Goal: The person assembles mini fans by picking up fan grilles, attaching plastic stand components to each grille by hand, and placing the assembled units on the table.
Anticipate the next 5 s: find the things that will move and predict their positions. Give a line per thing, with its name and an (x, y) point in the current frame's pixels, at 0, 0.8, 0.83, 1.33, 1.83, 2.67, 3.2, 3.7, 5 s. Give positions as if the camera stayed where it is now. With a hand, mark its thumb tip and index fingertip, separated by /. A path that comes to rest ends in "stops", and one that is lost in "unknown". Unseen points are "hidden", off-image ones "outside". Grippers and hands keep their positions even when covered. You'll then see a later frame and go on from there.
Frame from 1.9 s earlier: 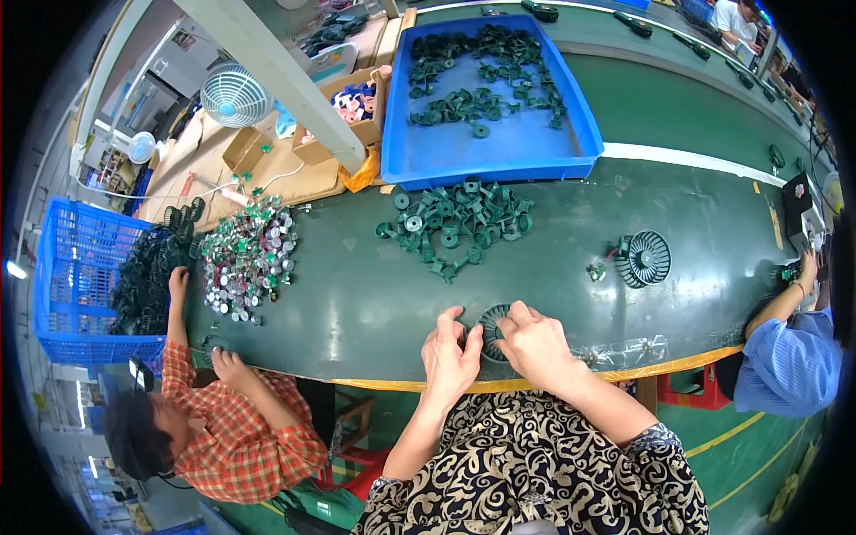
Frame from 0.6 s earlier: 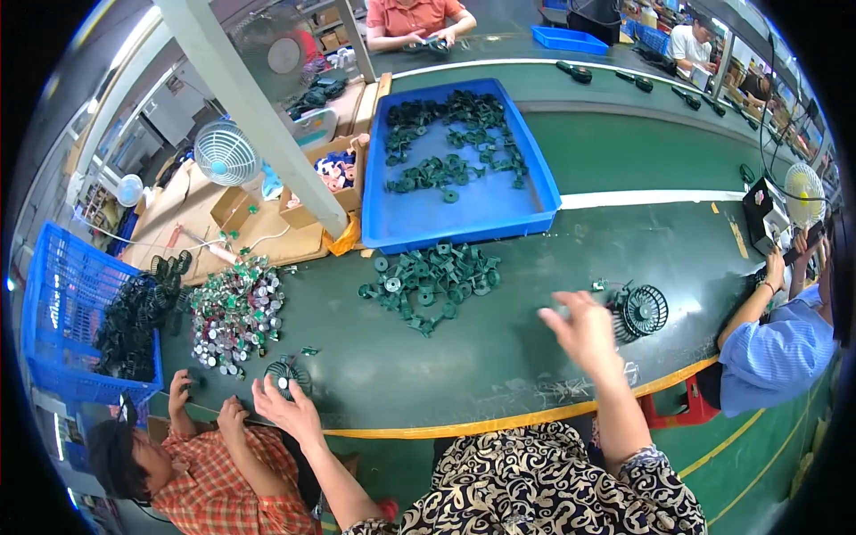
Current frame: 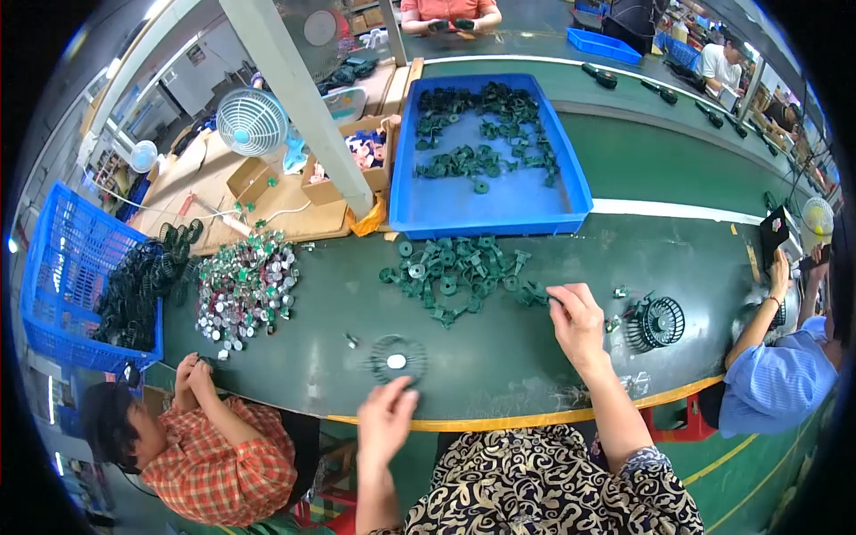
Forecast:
round dark green fan grille: (397, 361) (481, 371) (481, 370) (479, 370) (498, 376) (505, 377) (507, 378) (506, 378) (623, 324)
green plastic stand piece: hidden hidden hidden (564, 336) (561, 330) (575, 341) (487, 379) (487, 383) hidden
left hand: (410, 396)/(404, 381) (490, 418)/(484, 387) (485, 416)/(481, 387) (441, 389)/(430, 360) (453, 387)/(450, 381) (460, 388)/(458, 380) (465, 391)/(464, 382) (464, 393)/(464, 387) (355, 350)/(333, 335)
right hand: (554, 298)/(551, 288) (564, 295)/(562, 285) (566, 299)/(565, 289) (562, 360)/(572, 333) (560, 350)/(566, 340) (582, 351)/(590, 333) (507, 387)/(512, 367) (506, 390)/(510, 369) (600, 359)/(607, 345)

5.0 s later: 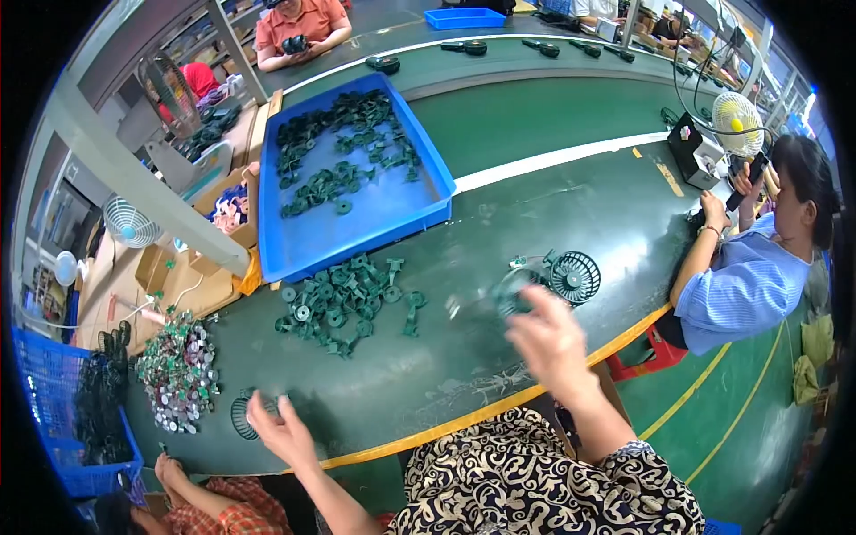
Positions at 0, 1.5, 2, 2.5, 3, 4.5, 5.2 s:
round dark green fan grille: (522, 297) (582, 271) (582, 271) (582, 271) (582, 271) (582, 271) hidden
round dark green fan grille: (251, 415) (369, 393) (394, 392) (392, 393) (400, 390) (420, 382) (621, 239)
green plastic stand piece: (413, 312) (446, 329) (437, 347) (397, 391) (400, 395) hidden hidden
left hand: (281, 400)/(259, 392) (366, 408)/(360, 402) (377, 408)/(374, 401) (383, 407)/(380, 405) (385, 400)/(377, 396) (388, 395)/(372, 380) (364, 402)/(350, 386)
right hand: (514, 338)/(515, 322) (463, 336)/(463, 322) (454, 358)/(455, 334) (421, 393)/(418, 372) (426, 394)/(421, 380) (431, 417)/(426, 400) (606, 260)/(616, 244)

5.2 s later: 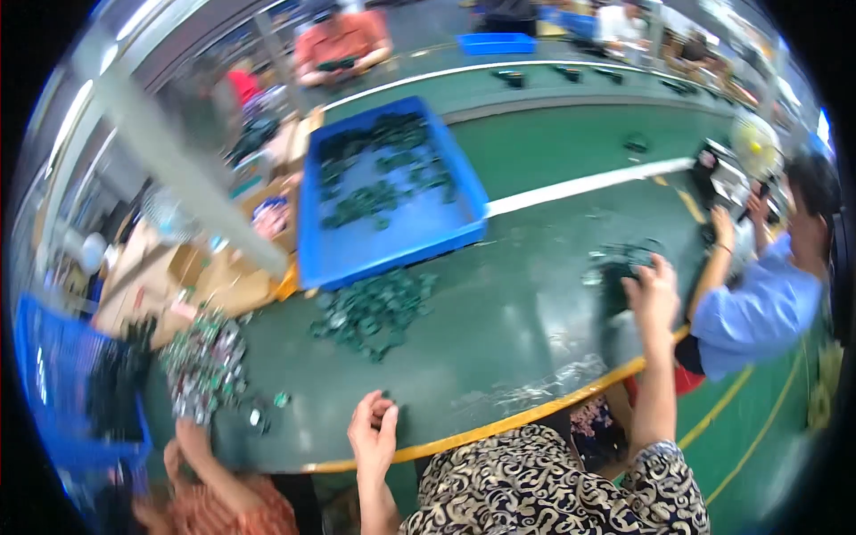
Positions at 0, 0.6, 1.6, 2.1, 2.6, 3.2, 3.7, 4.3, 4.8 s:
round dark green fan grille: (255, 417) (257, 415) (429, 397) (432, 401) (453, 405) (451, 406) (454, 401) (562, 313) (562, 313)
green plastic stand piece: hidden (484, 330) (485, 292) (481, 336) (448, 394) (436, 409) hidden hidden hidden
left hand: (391, 408)/(379, 392) (257, 421)/(234, 416) (443, 431)/(413, 393) (405, 421)/(395, 411) (415, 420)/(413, 414) (420, 412)/(410, 406) (430, 403)/(405, 386) (261, 419)/(238, 414) (254, 429)/(240, 423)
right hand: (630, 285)/(641, 271) (480, 331)/(480, 319) (493, 307)/(488, 300) (492, 341)/(492, 327) (461, 401)/(466, 378) (455, 416)/(454, 401) (450, 431)/(451, 398) (447, 361)/(442, 338) (439, 370)/(435, 349)

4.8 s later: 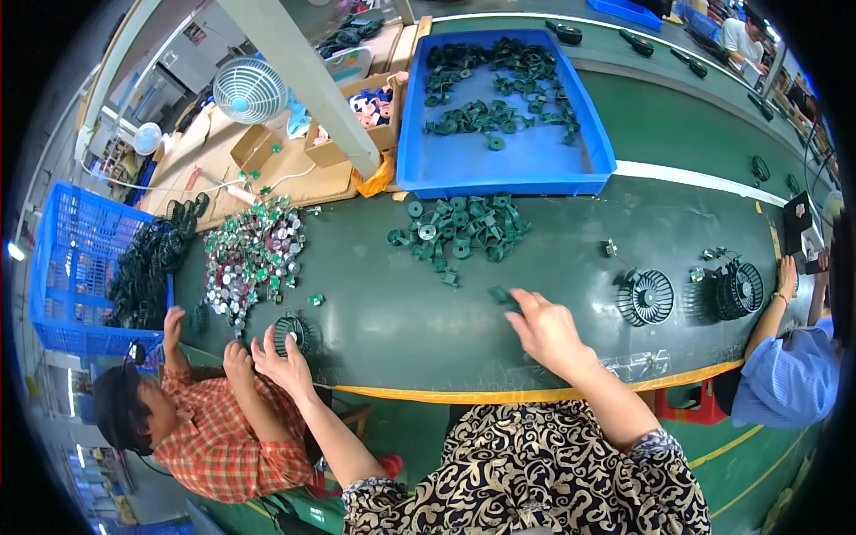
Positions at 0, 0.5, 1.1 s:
round dark green fan grille: (290, 336) (473, 332) (491, 338)
green plastic stand piece: (506, 297) (589, 325) (579, 326)
left hand: (289, 336)/(275, 328) (469, 375)/(471, 353) (455, 346)/(461, 307)
right hand: (514, 316)/(516, 292) (598, 335)/(604, 316) (587, 342)/(597, 319)

